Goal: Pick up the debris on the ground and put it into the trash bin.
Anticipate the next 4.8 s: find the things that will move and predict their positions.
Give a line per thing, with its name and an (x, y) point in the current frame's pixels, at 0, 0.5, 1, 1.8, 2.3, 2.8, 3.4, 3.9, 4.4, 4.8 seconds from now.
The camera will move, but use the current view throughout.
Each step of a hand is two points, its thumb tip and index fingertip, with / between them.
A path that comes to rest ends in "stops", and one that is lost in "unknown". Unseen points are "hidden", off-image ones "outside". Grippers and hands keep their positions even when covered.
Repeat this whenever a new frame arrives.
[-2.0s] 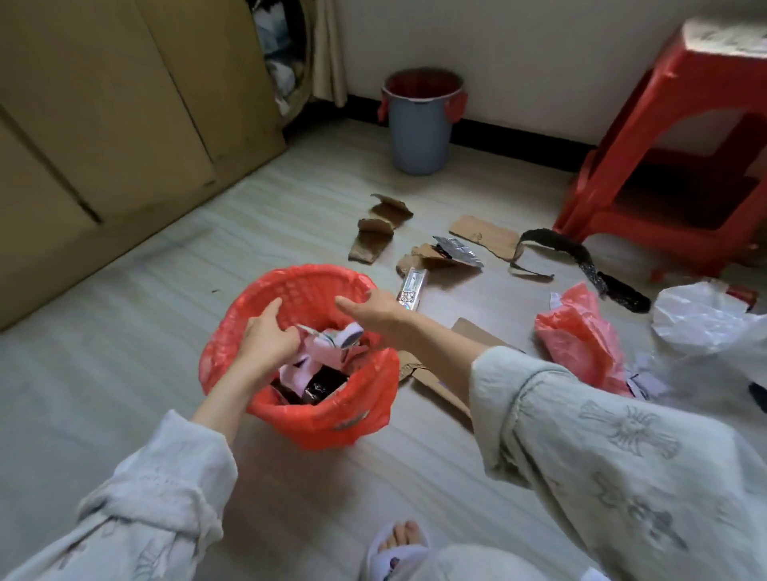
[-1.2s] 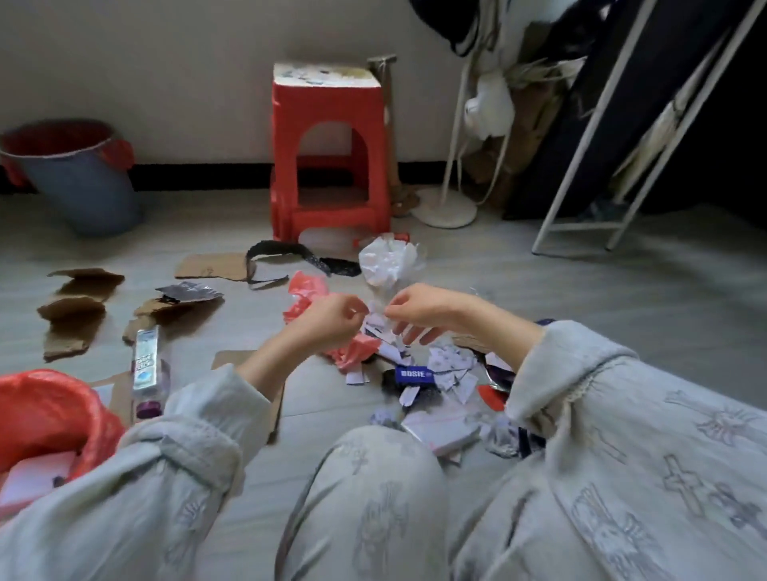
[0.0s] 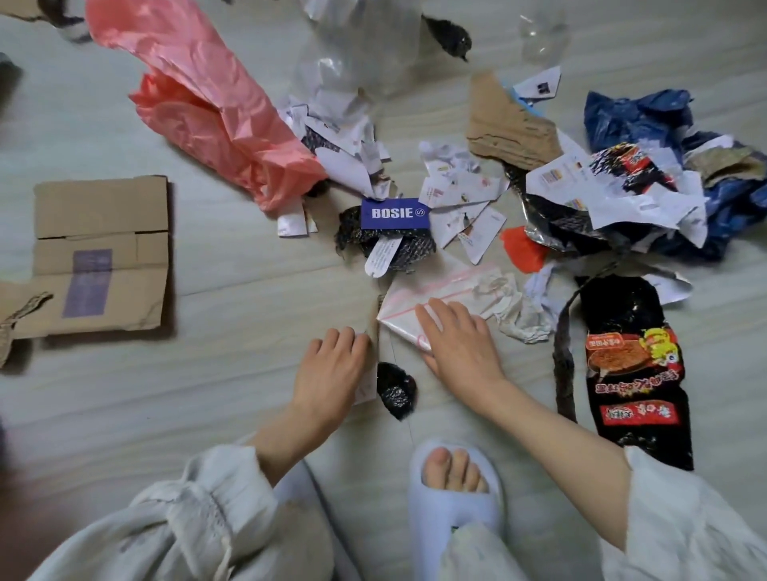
waste basket with red liner: outside outside outside outside outside outside outside (9, 381) (205, 270) (212, 264)
clear zip bag with pink stripe: (434, 300) (445, 315) (442, 317) (426, 321) (391, 334) (75, 231) outside outside (115, 266) (159, 308)
bunch of paper scraps with green striped wrapper: (378, 381) (374, 378) (366, 373) (317, 363) (293, 353) outside outside outside outside hidden
left hand: (335, 395)/(350, 360) (339, 373)/(354, 357) (343, 389)/(367, 385) (303, 393)/(318, 373) (250, 370)/(277, 338) outside outside outside (119, 532)/(167, 493) outside/(115, 520)
right hand: (427, 376)/(429, 327) (455, 356)/(441, 327) (451, 375)/(439, 344) (409, 370)/(415, 303) (412, 389)/(391, 372) outside outside outside outside (121, 432)/(137, 373)

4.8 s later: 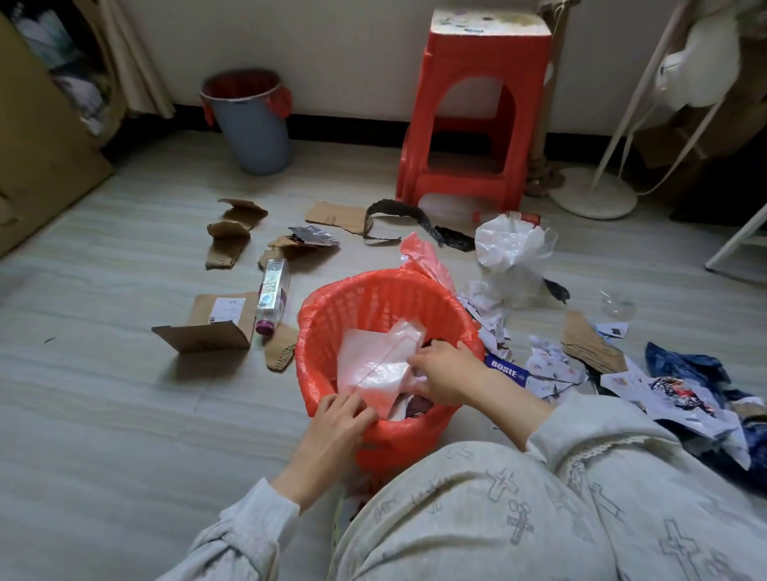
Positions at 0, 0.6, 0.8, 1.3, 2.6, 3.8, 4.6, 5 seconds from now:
waste basket with red liner: (386, 359) (449, 353) (448, 345) (344, 299) (311, 311) stops
clear zip bag with pink stripe: (378, 363) (343, 299) stops
blue BOSIE tag with black bubble wrap: (506, 370) (506, 370) (506, 370) (506, 370) (506, 370) (484, 381) (473, 370) (492, 320)
left hand: (359, 446)/(372, 429) (429, 435)/(431, 427) (411, 406)/(411, 400) (347, 351)/(344, 351) (471, 355)/(483, 346) (469, 381)/(466, 389) (436, 368)/(445, 365) (451, 323)/(465, 307)
right hand: (411, 381)/(410, 368) (485, 428)/(493, 424) (465, 393)/(470, 387) (420, 350)/(401, 324) (538, 355)/(534, 343) (503, 421)/(497, 400) (507, 392)/(500, 380) (515, 324)/(510, 324)

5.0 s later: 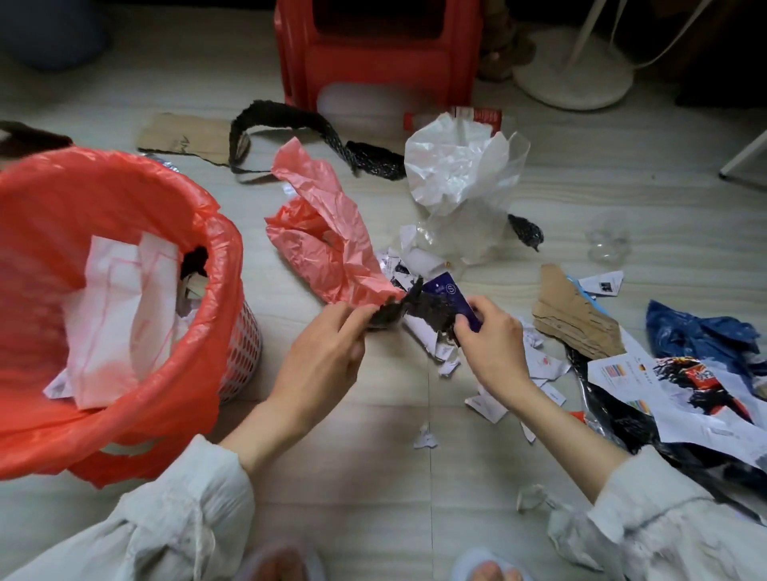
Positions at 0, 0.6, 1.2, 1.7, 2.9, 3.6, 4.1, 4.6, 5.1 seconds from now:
waste basket with red liner: (117, 311) (117, 311) (117, 311) (117, 311) (117, 311) (117, 311) (141, 315) (156, 224) (157, 214)
blue BOSIE tag with black bubble wrap: (429, 307) (173, 186) (152, 287) stops
bunch of torn white printed labels: (533, 374) (533, 374) (533, 374) (533, 374) (480, 354) (136, 168) (180, 204) stops
left hand: (354, 333)/(374, 304) (36, 261)/(53, 224) (219, 234)/(245, 186) (396, 385)/(427, 345) (384, 354)/(402, 325) (3, 196)/outside outside/(35, 313) (141, 245)/(159, 261) (344, 338)/(369, 314)
right hand: (464, 316)/(457, 314) (205, 205)/(183, 196) (346, 246)/(334, 231) (505, 380)/(525, 351) (498, 349)/(485, 341) (155, 146)/(104, 140) (138, 407)/(179, 372) (273, 253)/(248, 188) (450, 335)/(447, 303)

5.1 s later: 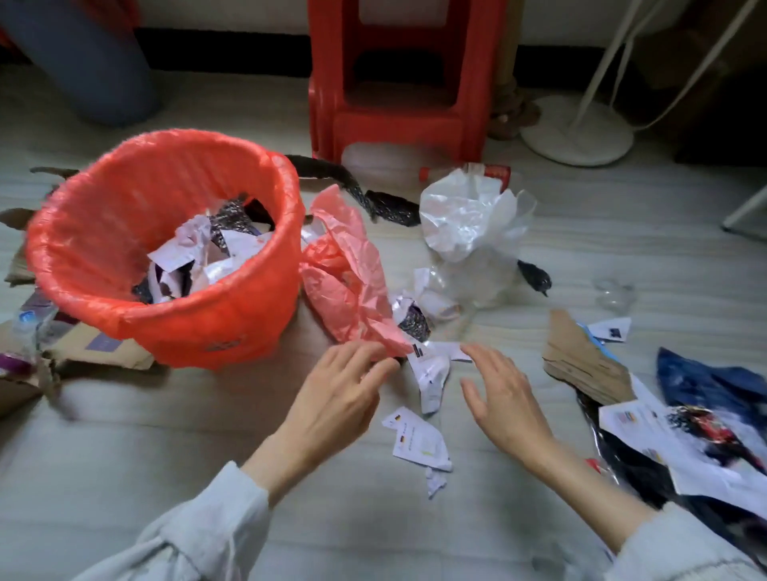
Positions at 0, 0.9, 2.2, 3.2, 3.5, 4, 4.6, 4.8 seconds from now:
torn white paper pieces: (423, 413) (407, 427) (368, 444) (137, 262) stops
crumpled white tissue: hidden (549, 561) (477, 418) (243, 249) stops
pink plastic bag: (348, 278) (348, 278) (348, 278) (348, 278) (348, 278) (351, 274) (422, 370) (426, 372)
left hand: (366, 382)/(391, 360) (410, 465)/(413, 454) (382, 450)/(399, 443) (189, 251)/(174, 191) (297, 268)/(315, 235) (342, 351)/(362, 289) (388, 485)/(416, 402) (447, 420)/(438, 380)
right hand: (465, 382)/(463, 350) (543, 508)/(534, 506) (475, 388)/(473, 377) (281, 196)/(267, 202) (394, 241)/(381, 249) (391, 323)/(387, 316) (478, 439)/(471, 398) (454, 392)/(476, 363)

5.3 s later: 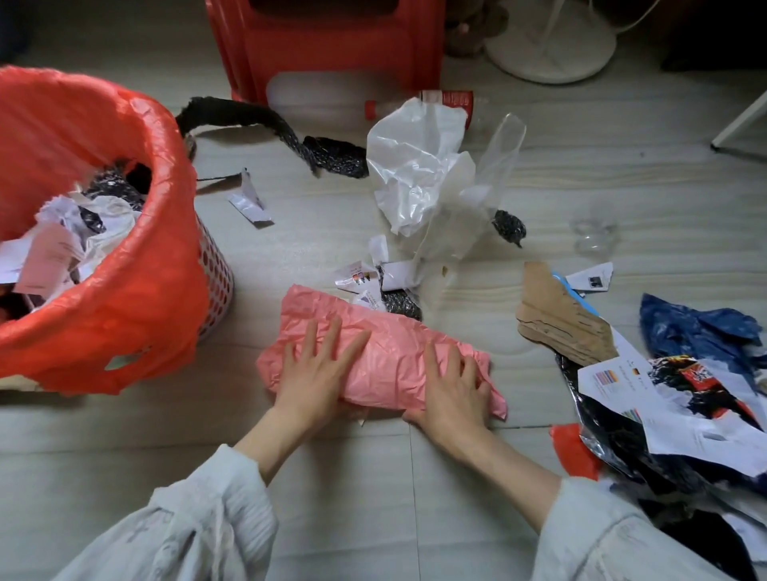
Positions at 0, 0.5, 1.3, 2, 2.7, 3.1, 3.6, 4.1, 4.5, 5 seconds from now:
pink plastic bag: (381, 356) (384, 331) (379, 385) (344, 330) (390, 373) (375, 389) (190, 178) outside (57, 214) (109, 260)
left hand: (361, 396)/(365, 322) (341, 362)/(350, 306) (354, 395)/(348, 293) (289, 367)/(298, 336) (348, 395)/(382, 346) (358, 395)/(370, 330) (137, 249)/(126, 182) outside (49, 232)/(66, 193) (144, 289)/(147, 244)
right hand: (402, 404)/(430, 338) (406, 377)/(420, 312) (423, 380)/(396, 342) (419, 320)/(402, 352) (424, 348)/(397, 334) (396, 370)/(373, 373) (304, 225)/(288, 199) (73, 307)/(110, 266) (143, 320)/(159, 310) (152, 328)/(153, 315)

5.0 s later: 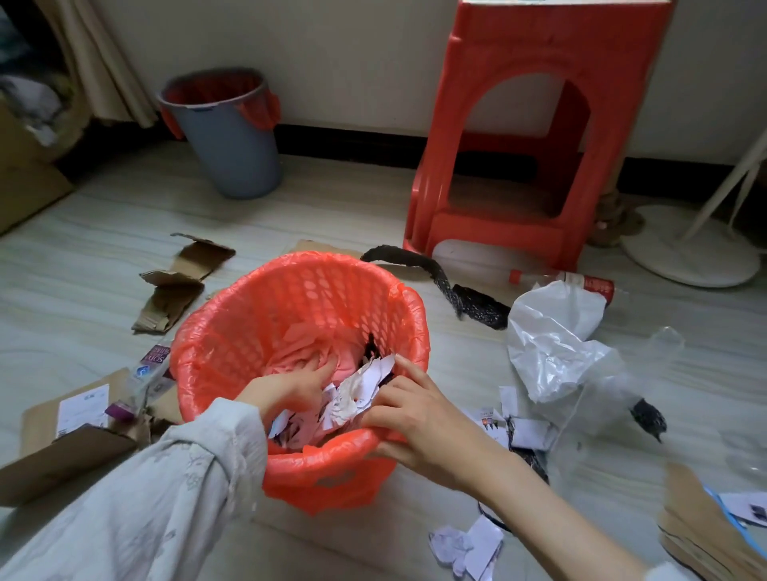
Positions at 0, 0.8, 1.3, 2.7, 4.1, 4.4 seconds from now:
small bunch of crumpled white paper scraps: (467, 547) (467, 547) (467, 547) (453, 530) hidden hidden
black bubble wrap scrap with white paper: (527, 465) (527, 465) (527, 465) (560, 563) (333, 394) hidden
left hand: (328, 387)/(336, 350) (507, 393)/(529, 385) (493, 560)/(486, 469) (438, 532)/(448, 515) (249, 371)/(262, 314) (381, 378)/(402, 344)
right hand: (369, 440)/(365, 426) (551, 464)/(528, 440) (531, 535)/(519, 489) (588, 571)/(568, 543) (362, 352)/(351, 320) (477, 406)/(461, 383)

